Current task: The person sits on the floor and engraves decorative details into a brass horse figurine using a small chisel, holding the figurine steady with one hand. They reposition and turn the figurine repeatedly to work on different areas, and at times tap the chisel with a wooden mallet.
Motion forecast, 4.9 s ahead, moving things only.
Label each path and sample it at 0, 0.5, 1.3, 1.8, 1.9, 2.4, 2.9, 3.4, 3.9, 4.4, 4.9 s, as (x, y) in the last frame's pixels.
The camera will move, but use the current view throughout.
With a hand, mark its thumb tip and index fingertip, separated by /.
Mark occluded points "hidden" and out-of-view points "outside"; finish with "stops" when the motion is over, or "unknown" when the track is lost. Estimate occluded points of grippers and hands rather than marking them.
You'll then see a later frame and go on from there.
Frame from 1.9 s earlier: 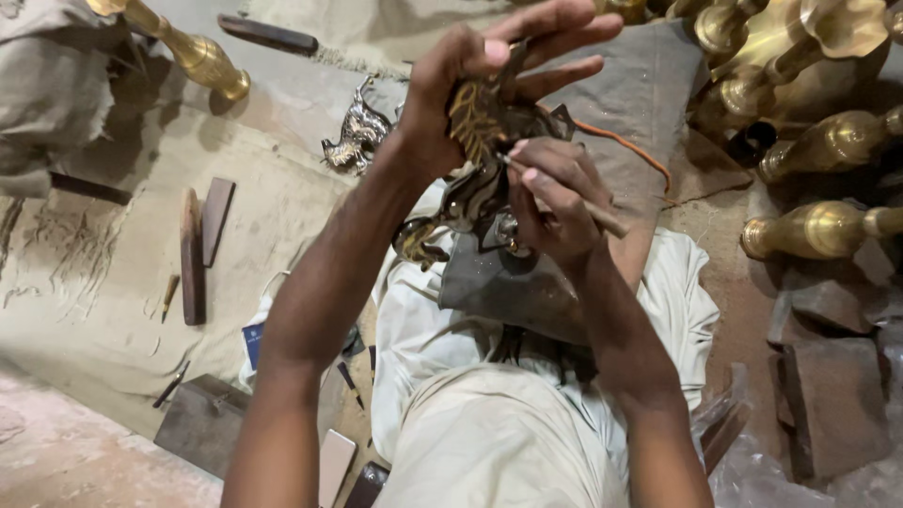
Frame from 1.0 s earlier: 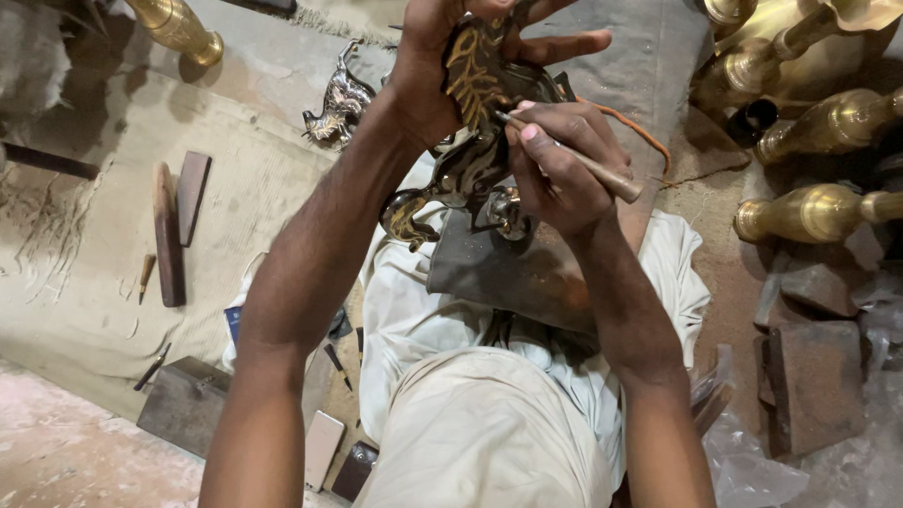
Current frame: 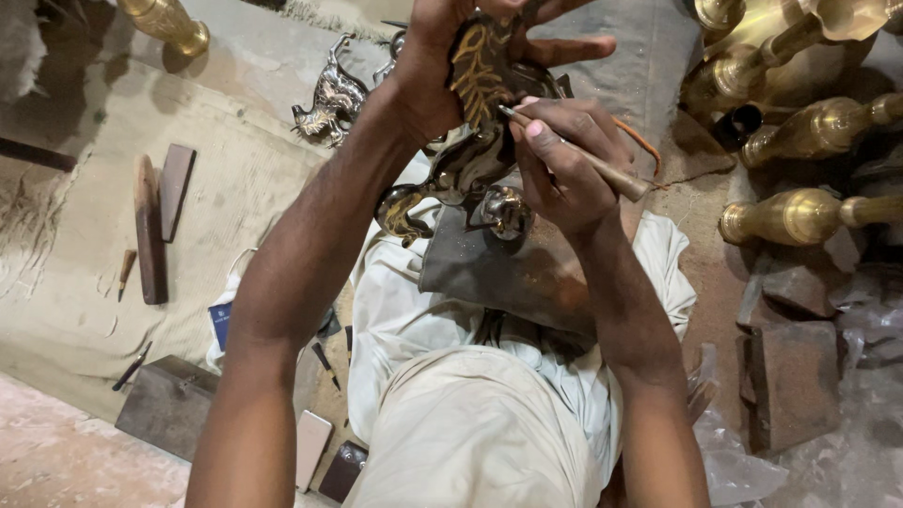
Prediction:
dark brass horse figurine with golden mane: (474, 138) (478, 143) (526, 122) (581, 136) (578, 135) (582, 136) (564, 120) (551, 116) (538, 122) (532, 126) (528, 129)
small wooden-handled engraving chisel: (574, 151) (570, 167) (641, 159) (728, 143) (730, 140) (759, 131) (714, 130) (685, 98) (676, 93) (685, 97) (675, 106)
left hand: outside/(560, 1) outside/(549, 8) outside/(693, 29) (658, 12)/(771, 43) (660, 8)/(776, 44) (664, 2)/(780, 46) outside outside outside outside/(630, 14) outside/(610, 24)
right hand: (512, 122)/(528, 125) (510, 139)/(523, 144) (578, 125)/(594, 131) (663, 99)/(654, 107) (655, 95)/(653, 104) (671, 104)/(677, 128) (649, 102)/(673, 102) (631, 75)/(665, 77) (616, 69)/(649, 76) (601, 69)/(621, 75) (597, 74)/(616, 87)

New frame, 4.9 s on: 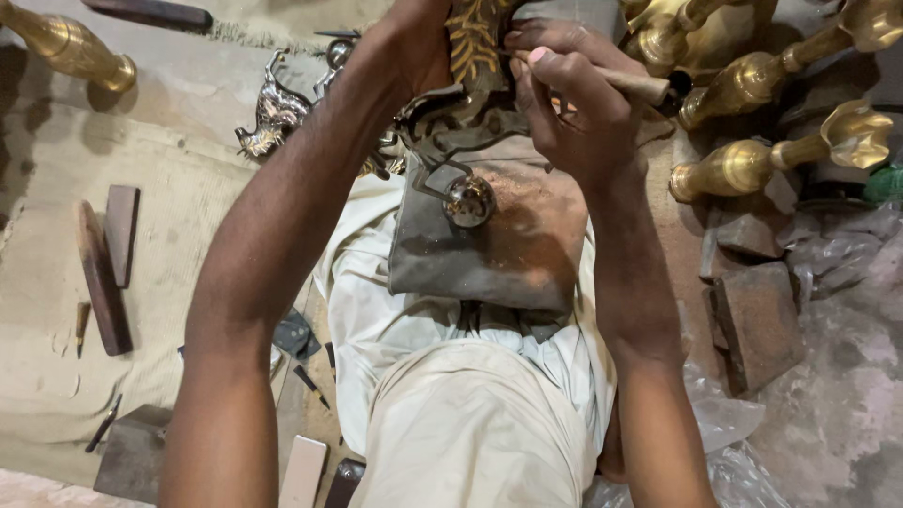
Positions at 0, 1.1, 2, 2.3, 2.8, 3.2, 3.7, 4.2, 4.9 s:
small wooden-handled engraving chisel: (590, 73) (568, 115) (581, 72) (591, 65) (580, 81) (567, 100) (563, 117) (563, 119) (587, 85)
left hand: outside/(523, 5) outside/(518, 10) outside/(525, 5) outside/(529, 0) outside outside outside outside outside
right hand: (516, 53)/(534, 63) (508, 80)/(517, 101) (522, 57)/(543, 58) (519, 56)/(539, 59) (513, 63)/(530, 75) (507, 70)/(518, 86) (505, 87)/(514, 91) (502, 87)/(520, 98) (521, 63)/(537, 80)

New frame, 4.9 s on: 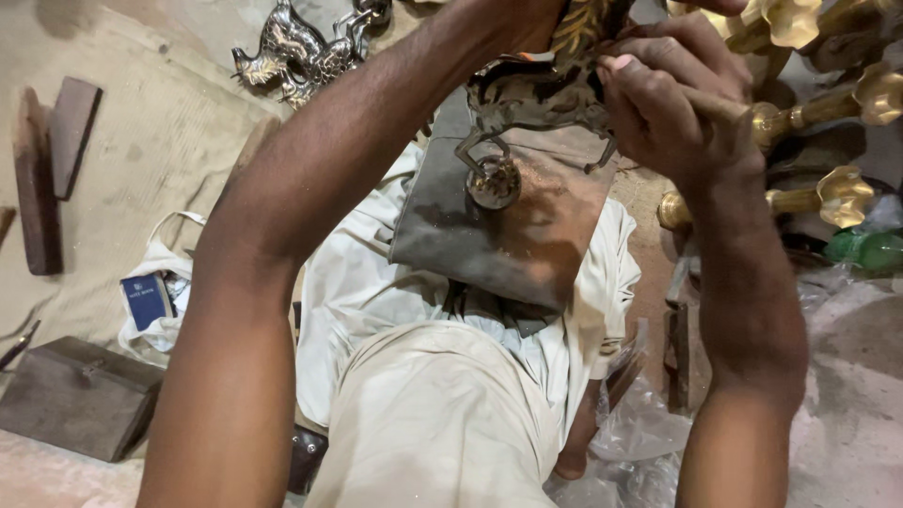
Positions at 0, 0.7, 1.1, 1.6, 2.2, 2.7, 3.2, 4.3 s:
dark brass horse figurine with golden mane: (543, 93) (545, 92) (553, 87) (550, 83) (539, 84) (550, 87) (558, 94) (565, 105)
small wooden-handled engraving chisel: (674, 90) (698, 66) (720, 72) (677, 73) (678, 63) (689, 67) (695, 55) (742, 56)
left hand: outside outside/(695, 26) outside outside outside outside outside outside
right hand: (610, 49)/(626, 72) (632, 49)/(639, 67) (644, 62)/(688, 52) (615, 55)/(658, 46) (621, 34)/(656, 35) (634, 37)/(668, 38) (645, 45)/(675, 47) (640, 73)/(667, 67)

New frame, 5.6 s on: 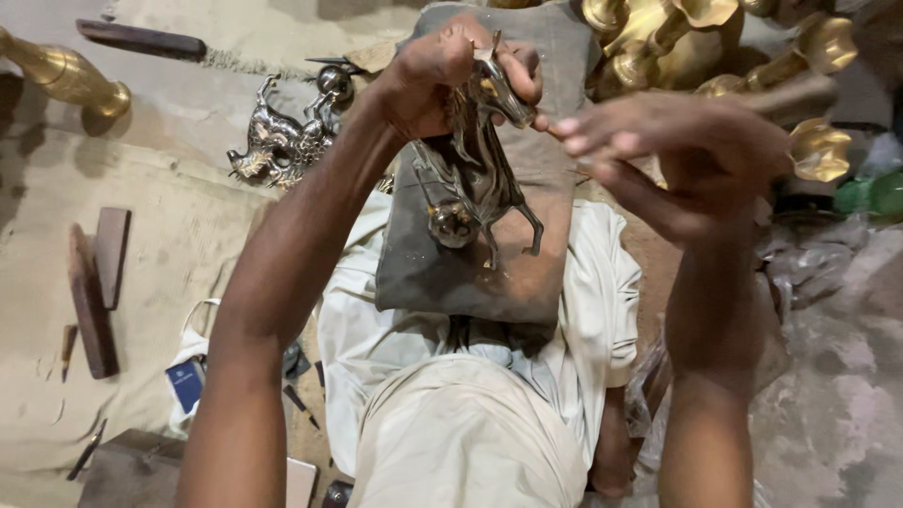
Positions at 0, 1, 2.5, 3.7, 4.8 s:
dark brass horse figurine with golden mane: (474, 158) (495, 163) (499, 161) (450, 189) (451, 207)
small wooden-handled engraving chisel: (698, 116) (635, 162) (697, 126) (568, 242) (551, 261)
left hand: (482, 77)/(524, 94) (583, 59)/(614, 83) (573, 64)/(610, 76) (388, 160)/(443, 134) (373, 236)/(424, 186)
right hand: (602, 154)/(621, 147) (573, 140)/(599, 143) (601, 152)/(622, 142) (534, 234)/(564, 230) (497, 244)/(525, 242)

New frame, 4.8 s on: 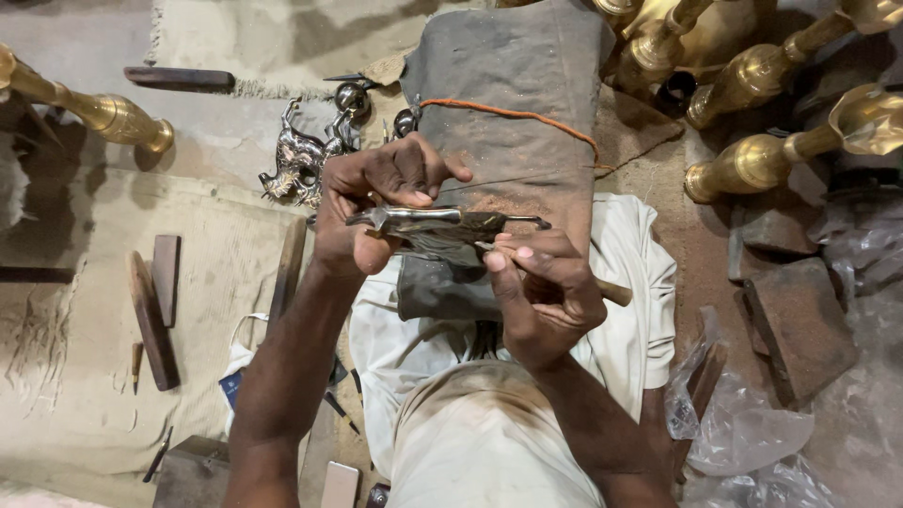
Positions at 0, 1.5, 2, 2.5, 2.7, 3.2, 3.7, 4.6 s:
dark brass horse figurine with golden mane: (444, 229) (436, 178) (425, 179) (427, 173) (429, 182) (410, 174) (444, 155) (538, 206)
small wooden-handled engraving chisel: (553, 271) (510, 200) (499, 193) (495, 191) (501, 179) (551, 239) (595, 244) (616, 228)
left hand: (369, 264)/(419, 209) (411, 128)/(415, 130) (394, 125)/(393, 143) (393, 118)/(399, 139) (376, 113)/(400, 100) (307, 74)/(368, 52) (331, 44)/(354, 15) (625, 123)/(578, 116)
right hand: (500, 256)/(526, 254) (464, 183)/(489, 182) (449, 176)/(466, 180) (449, 173)/(468, 173) (475, 169)/(493, 165) (530, 234)/(537, 225) (586, 241)/(596, 235) (560, 220)/(588, 209)

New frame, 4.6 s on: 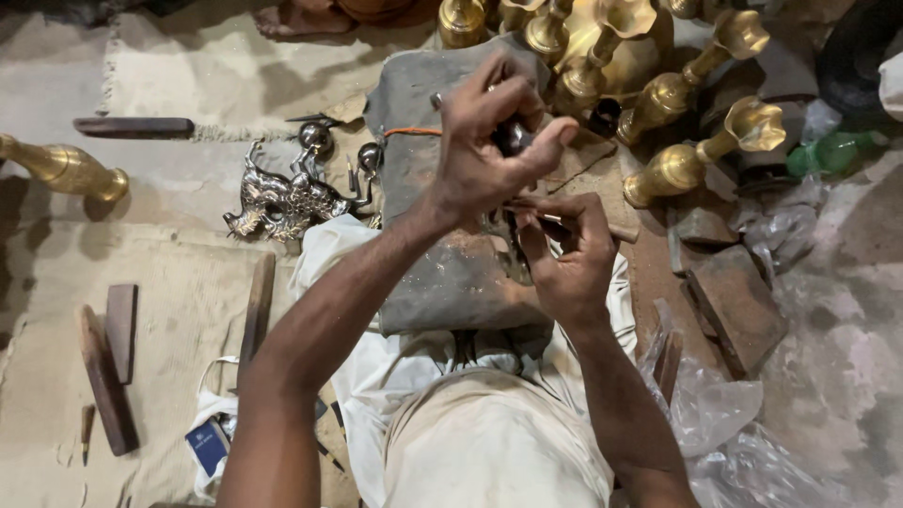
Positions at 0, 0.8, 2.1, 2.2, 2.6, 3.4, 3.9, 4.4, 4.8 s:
dark brass horse figurine with golden mane: (505, 205) (489, 210) (475, 185) (476, 185) (475, 183) (479, 164) (469, 158) (465, 152) (462, 146)
small wooden-handled engraving chisel: (571, 222) (569, 207) (555, 208) (554, 209) (552, 211) (572, 219) (565, 191) stops
left hand: (567, 130)/(529, 128) (544, 129)/(507, 135) (510, 84)/(482, 105) (507, 81)/(475, 103) (500, 77)/(470, 97) (488, 135)/(442, 128) (458, 137)/(423, 140) (444, 128)/(415, 136) (433, 116)/(406, 131)
right hand: (524, 220)/(546, 208) (511, 212)/(527, 200) (498, 217)/(512, 206) (496, 220)/(508, 207) (496, 219)/(512, 211) (535, 204)/(548, 198) (518, 176)/(535, 174) (515, 175)/(531, 174) (512, 183)/(528, 180)

